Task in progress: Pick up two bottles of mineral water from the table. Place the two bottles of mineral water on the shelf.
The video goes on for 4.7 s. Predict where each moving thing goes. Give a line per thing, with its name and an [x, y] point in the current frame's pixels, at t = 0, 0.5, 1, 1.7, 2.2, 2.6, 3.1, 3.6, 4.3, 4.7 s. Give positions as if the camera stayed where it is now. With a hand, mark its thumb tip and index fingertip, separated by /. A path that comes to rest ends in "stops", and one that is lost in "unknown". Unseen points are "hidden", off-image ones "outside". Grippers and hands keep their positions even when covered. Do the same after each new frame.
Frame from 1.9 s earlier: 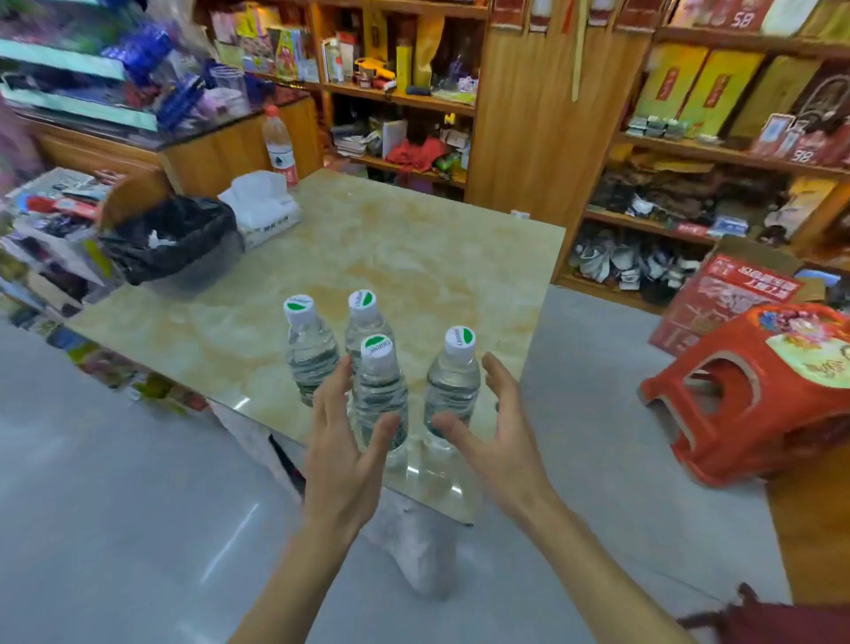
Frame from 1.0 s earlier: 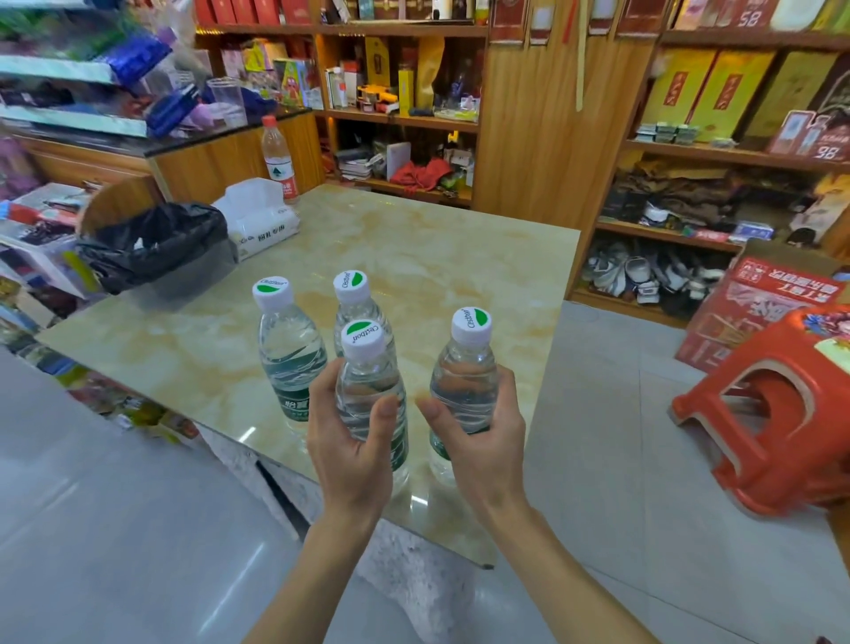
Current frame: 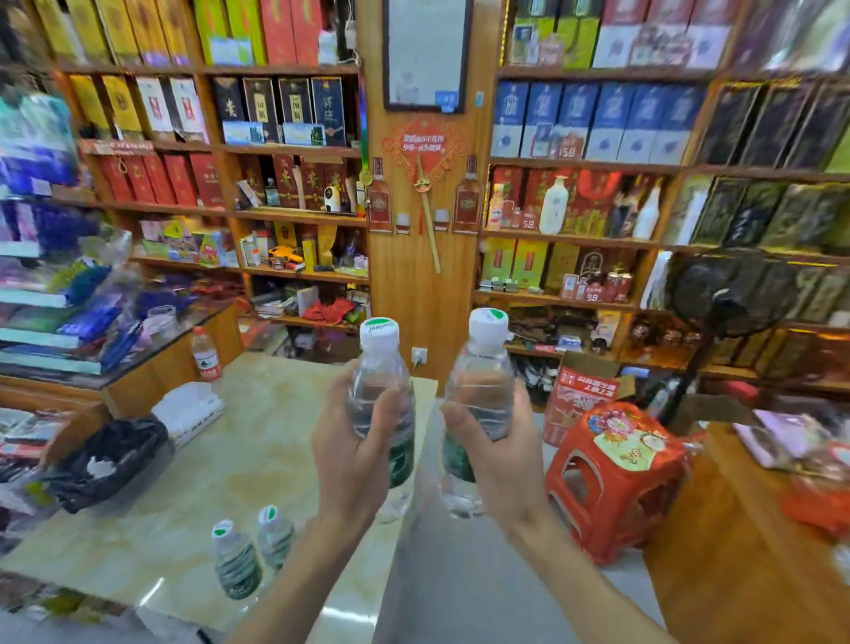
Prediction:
green-label mineral water bottle: [384, 420] [601, 286] outside hidden hidden hidden hidden hidden hidden hidden
green-label mineral water bottle: [477, 413] [780, 279] hidden hidden hidden hidden hidden hidden hidden hidden
left hand: [392, 382]/[378, 372] [630, 198]/[596, 201] outside unknown
right hand: [440, 406]/[467, 384] [766, 227]/[719, 237] unknown

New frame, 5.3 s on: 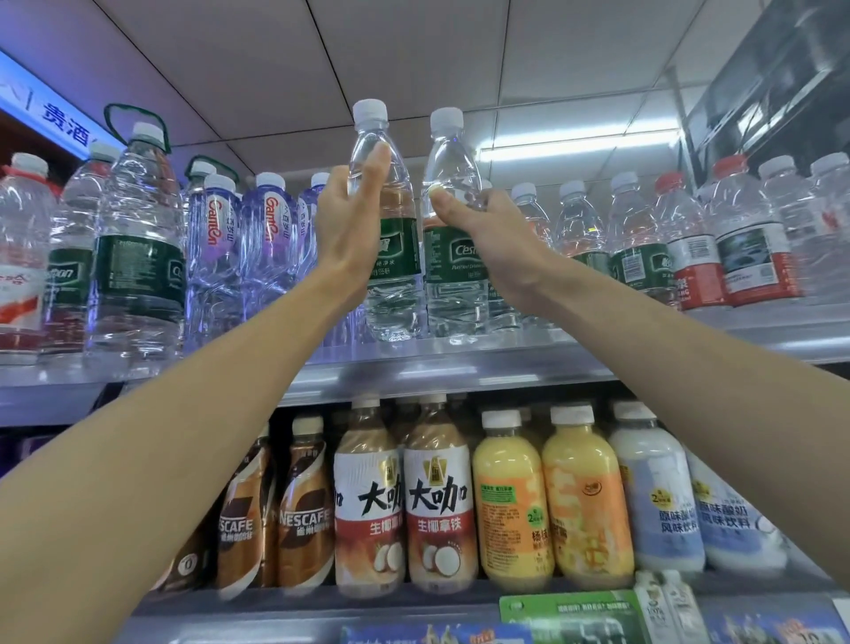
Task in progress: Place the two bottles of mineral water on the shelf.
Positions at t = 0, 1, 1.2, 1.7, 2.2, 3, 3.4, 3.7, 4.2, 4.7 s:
green-label mineral water bottle: [386, 226] [407, 254] [408, 255] [405, 256] [404, 262] stops
green-label mineral water bottle: [454, 228] [466, 243] [467, 243] [463, 251] [460, 254] [460, 256] [460, 256] [459, 255] [466, 256] [466, 256]
left hand: [389, 139]/[389, 177] [414, 180]/[411, 208] [413, 178]/[413, 211] [415, 180]/[385, 191] [414, 188]/[381, 234] [413, 194]/[372, 219] [422, 205]/[382, 229] [410, 194]/[378, 210] [499, 235]/[477, 188] [710, 420]/[649, 323]
right hand: [420, 174]/[444, 197] [444, 188]/[474, 206] [442, 191]/[479, 204] [430, 200]/[480, 205] [432, 213]/[467, 238] [422, 216]/[488, 234] [435, 227]/[484, 238] [447, 224]/[494, 238] [541, 244]/[541, 205] [816, 411]/[791, 311]

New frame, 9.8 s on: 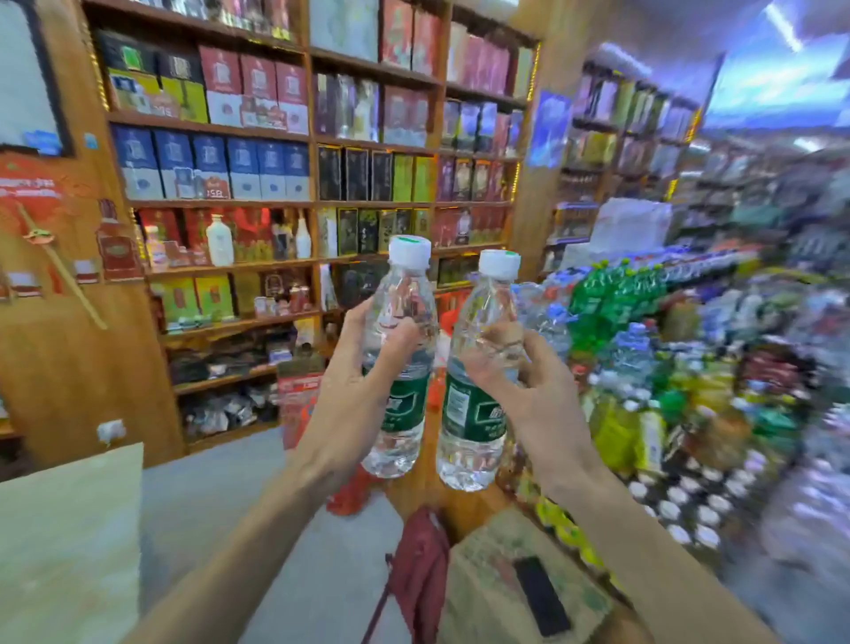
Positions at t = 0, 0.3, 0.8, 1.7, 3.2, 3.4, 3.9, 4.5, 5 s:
green-label mineral water bottle: [398, 359] [619, 351] outside hidden hidden hidden hidden hidden hidden
green-label mineral water bottle: [479, 372] [728, 374] outside hidden hidden hidden hidden hidden hidden
left hand: [405, 326]/[377, 291] [660, 305]/[621, 277] outside unknown
right hand: [470, 355]/[476, 335] [722, 346]/[713, 343] outside unknown

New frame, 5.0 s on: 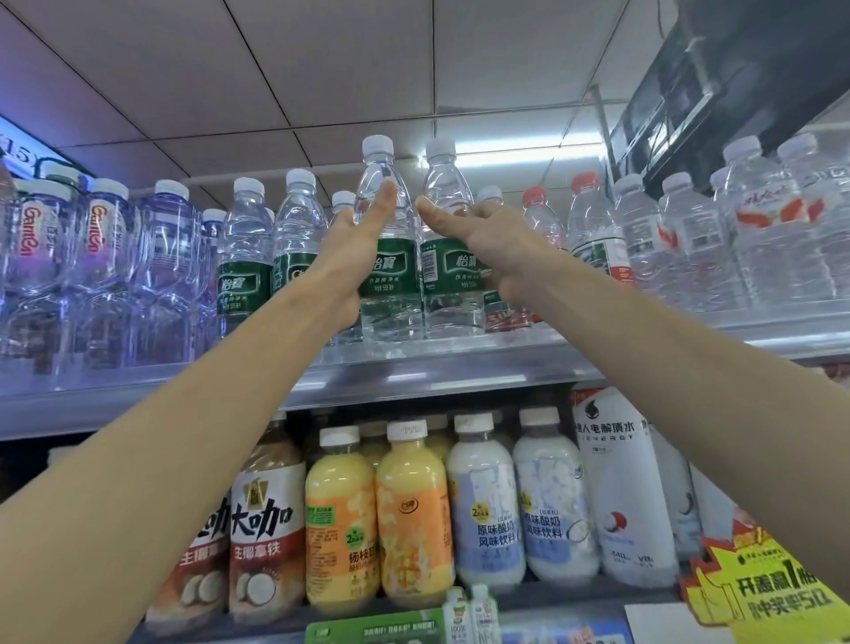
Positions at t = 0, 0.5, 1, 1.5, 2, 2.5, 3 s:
green-label mineral water bottle: [386, 244] [393, 250] [395, 249] [394, 256] [390, 263] stops
left hand: [394, 163]/[369, 192] [404, 178]/[364, 212] [413, 179]/[375, 202] [410, 187]/[366, 203] [405, 193]/[365, 226] [403, 198]/[355, 230] [392, 204]/[356, 224]
right hand: [405, 197]/[455, 215] [406, 194]/[456, 219] [409, 192]/[455, 220] [412, 201]/[473, 223] [412, 208]/[474, 234] [416, 219]/[479, 238] [427, 226]/[459, 248]

